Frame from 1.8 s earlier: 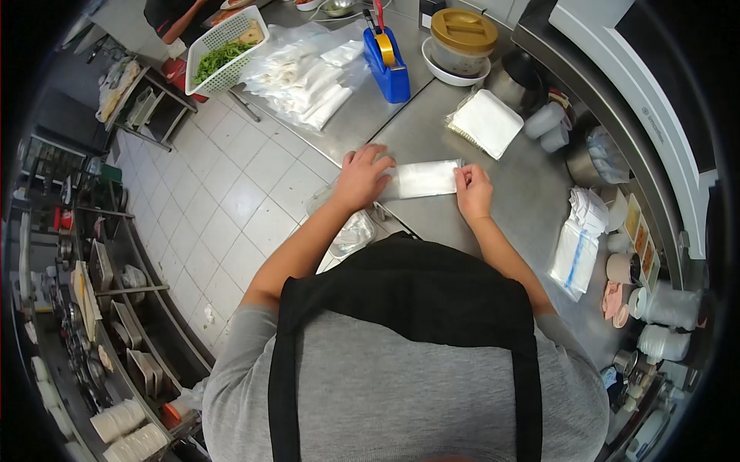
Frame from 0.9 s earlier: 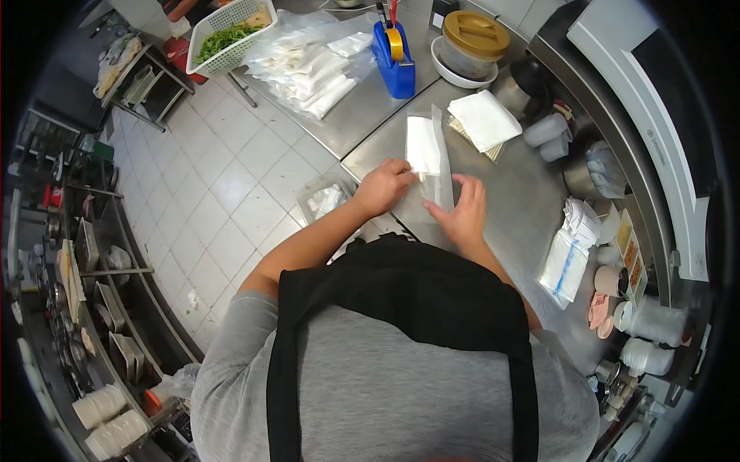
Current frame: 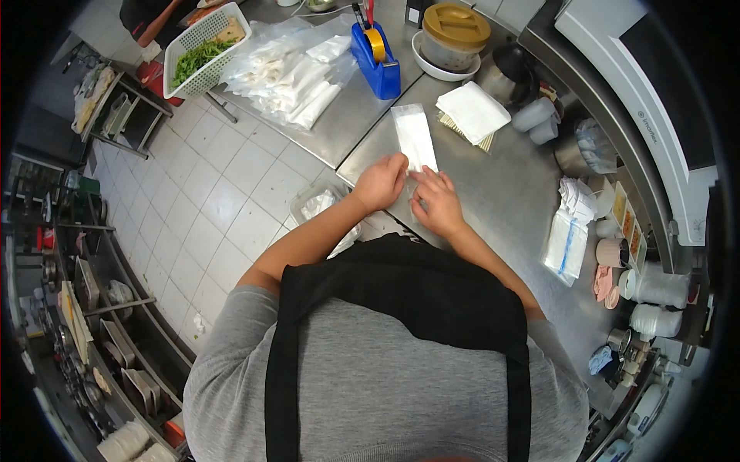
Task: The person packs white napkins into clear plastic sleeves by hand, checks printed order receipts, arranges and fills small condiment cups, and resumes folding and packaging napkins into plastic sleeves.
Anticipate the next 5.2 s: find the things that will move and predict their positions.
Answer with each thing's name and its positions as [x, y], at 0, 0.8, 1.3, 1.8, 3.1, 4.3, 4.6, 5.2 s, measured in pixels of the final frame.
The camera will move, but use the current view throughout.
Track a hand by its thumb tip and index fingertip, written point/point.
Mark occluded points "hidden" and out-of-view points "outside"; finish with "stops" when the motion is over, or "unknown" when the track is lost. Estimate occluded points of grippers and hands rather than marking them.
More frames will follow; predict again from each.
clear plastic sleeve with white napkins: [416, 150] [414, 152] [414, 149] [414, 148] [405, 138] [396, 126] [398, 134] [374, 146]
left hand: [400, 178]/[405, 163] [398, 169]/[408, 163] [401, 169]/[413, 159] [397, 170]/[402, 167] [405, 178]/[402, 165] [390, 146]/[372, 122] [371, 126]/[363, 108] [370, 156]/[365, 129]
right hand: [415, 202]/[421, 199] [433, 200]/[429, 190] [429, 198]/[430, 190] [432, 202]/[425, 188] [430, 164]/[430, 157] [404, 127]/[413, 128] [408, 137]/[416, 136] [389, 141]/[394, 141]

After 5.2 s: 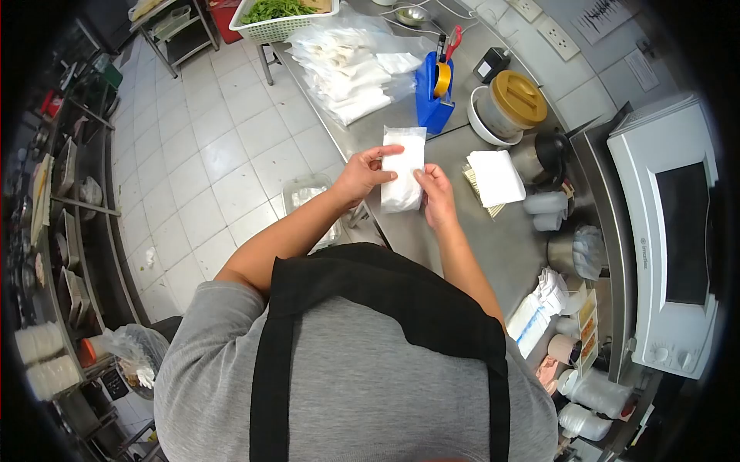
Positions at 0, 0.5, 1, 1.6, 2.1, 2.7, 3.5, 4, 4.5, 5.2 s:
clear plastic sleeve with white napkins: [402, 170] [357, 125] [358, 121] [357, 122] [368, 130] [362, 123] [356, 125] [284, 173] [304, 200] hidden
left hand: [396, 177]/[401, 151] [346, 127]/[346, 108] [345, 122]/[345, 103] [347, 125]/[348, 105] [359, 134]/[361, 112] [362, 134]/[353, 110] [332, 108]/[342, 104] [272, 187]/[265, 170] [282, 223]/[280, 208] [300, 54]/[295, 36]
right hand: [417, 172]/[420, 174] [442, 93]/[443, 104] [455, 111]/[451, 115] [441, 132]/[443, 136] [390, 143]/[408, 139] [395, 131]/[413, 129] [400, 141]/[398, 134] [403, 179]/[415, 153] [402, 178]/[408, 158] [405, 179]/[410, 161]

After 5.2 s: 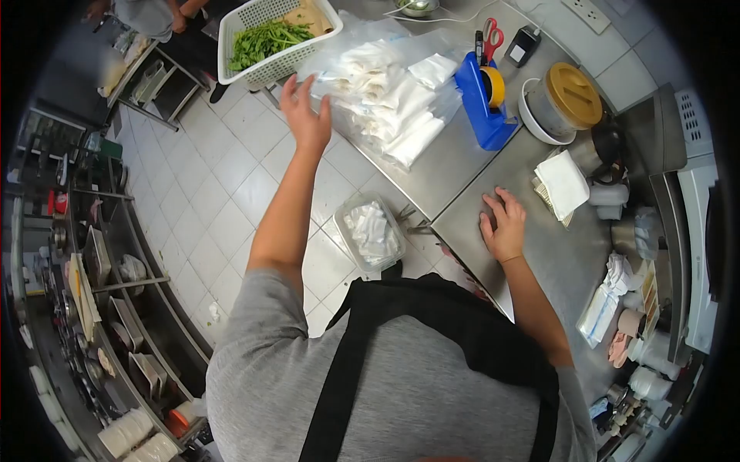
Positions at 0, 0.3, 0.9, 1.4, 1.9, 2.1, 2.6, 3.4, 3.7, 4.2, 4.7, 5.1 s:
clear plastic sleeve with white napkins: hidden hidden [440, 45] [530, 141] [563, 194] [544, 209] [539, 222] [536, 227] [531, 218] stops
left hand: [327, 98]/[313, 78] [395, 46]/[382, 36] [448, 45]/[440, 47] [467, 124]/[438, 77] [454, 131]/[449, 121] [535, 173]/[528, 140] [512, 154]/[507, 150] [510, 172]/[500, 174] [499, 159]/[490, 147] [500, 175]/[497, 176] [531, 219]/[541, 182] [480, 175]/[478, 160]
right hand: [485, 216]/[487, 198] [487, 217]/[490, 198] [483, 195]/[499, 172] [559, 181]/[553, 168] [593, 223]/[585, 209] [577, 231]/[569, 217] [571, 234]/[564, 223] [565, 238]/[560, 226] [566, 238]/[561, 224] [572, 226]/[562, 223] [578, 226]/[567, 225] [578, 229]/[567, 227]

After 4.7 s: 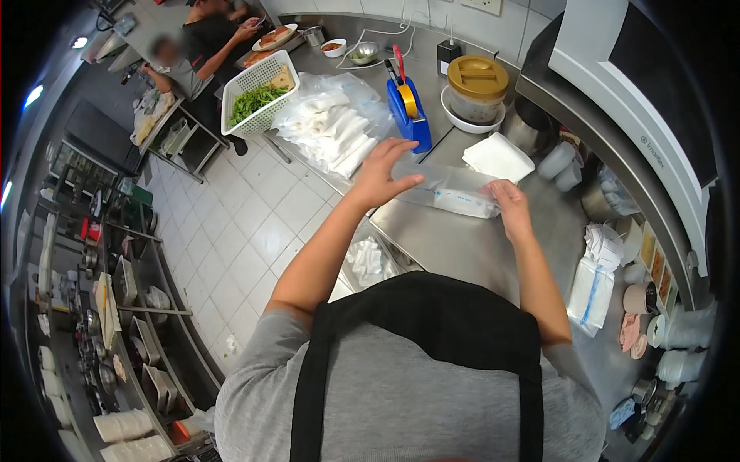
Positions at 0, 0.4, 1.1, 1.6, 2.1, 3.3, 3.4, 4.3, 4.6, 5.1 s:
clear plastic sleeve with white napkins: [449, 191] [449, 191] [451, 191] [437, 180] [436, 219] [443, 209] [443, 210] [431, 203] stops
left hand: [417, 179]/[416, 146] [372, 159]/[372, 149] [386, 149]/[388, 143] [385, 154]/[384, 153] [375, 239]/[382, 229] [415, 187]/[411, 179] [434, 200]/[434, 187] [424, 218]/[420, 212] [420, 220]/[421, 214] [427, 219]/[428, 212]
right hand: [494, 183]/[486, 187] [498, 187]/[489, 190] [502, 189]/[494, 192] [495, 192]/[492, 192] [490, 243]/[483, 235] [481, 200]/[488, 207] [481, 200]/[488, 208] [440, 226]/[431, 213] [434, 235]/[435, 220] [438, 233]/[447, 228]

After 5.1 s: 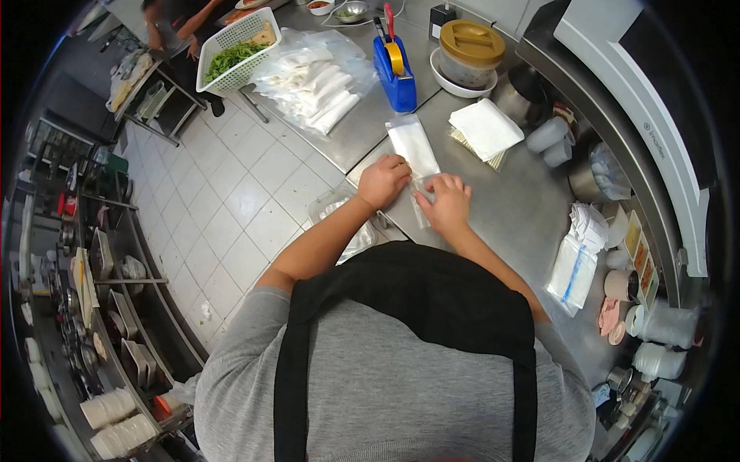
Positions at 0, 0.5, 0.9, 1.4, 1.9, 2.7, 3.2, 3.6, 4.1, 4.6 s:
right hand: [420, 195]/[429, 190] [419, 189]/[422, 186] [413, 195]/[418, 191] [436, 174]/[442, 162] [452, 186]/[440, 180] [446, 182]/[443, 168] [429, 162]/[431, 162] [440, 188]/[437, 176] [432, 172]/[438, 172] [422, 154]/[434, 153]

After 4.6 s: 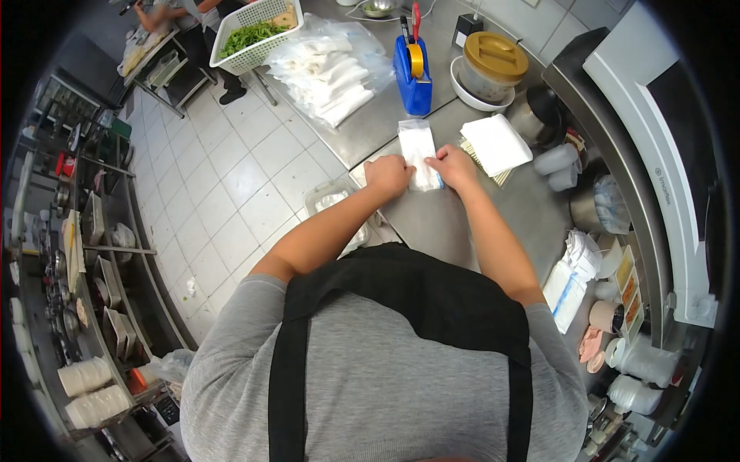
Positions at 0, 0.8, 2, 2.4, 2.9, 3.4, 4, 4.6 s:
clear plastic sleeve with white napkins: [420, 156] [372, 127] [344, 132] [342, 133] [335, 124] [346, 119] [343, 128] [334, 132]
left hand: [412, 171]/[402, 173] [371, 128]/[368, 119] [341, 135]/[336, 125] [340, 137]/[336, 127] [334, 124]/[328, 112] [348, 122]/[344, 107] [344, 128]/[341, 113] [313, 126]/[330, 118]
right hand: [429, 160]/[441, 160] [432, 88]/[432, 93] [427, 85]/[427, 89] [425, 100]/[427, 105] [430, 115]/[434, 120] [371, 133]/[394, 125] [391, 111]/[403, 99] [375, 136]/[363, 127]

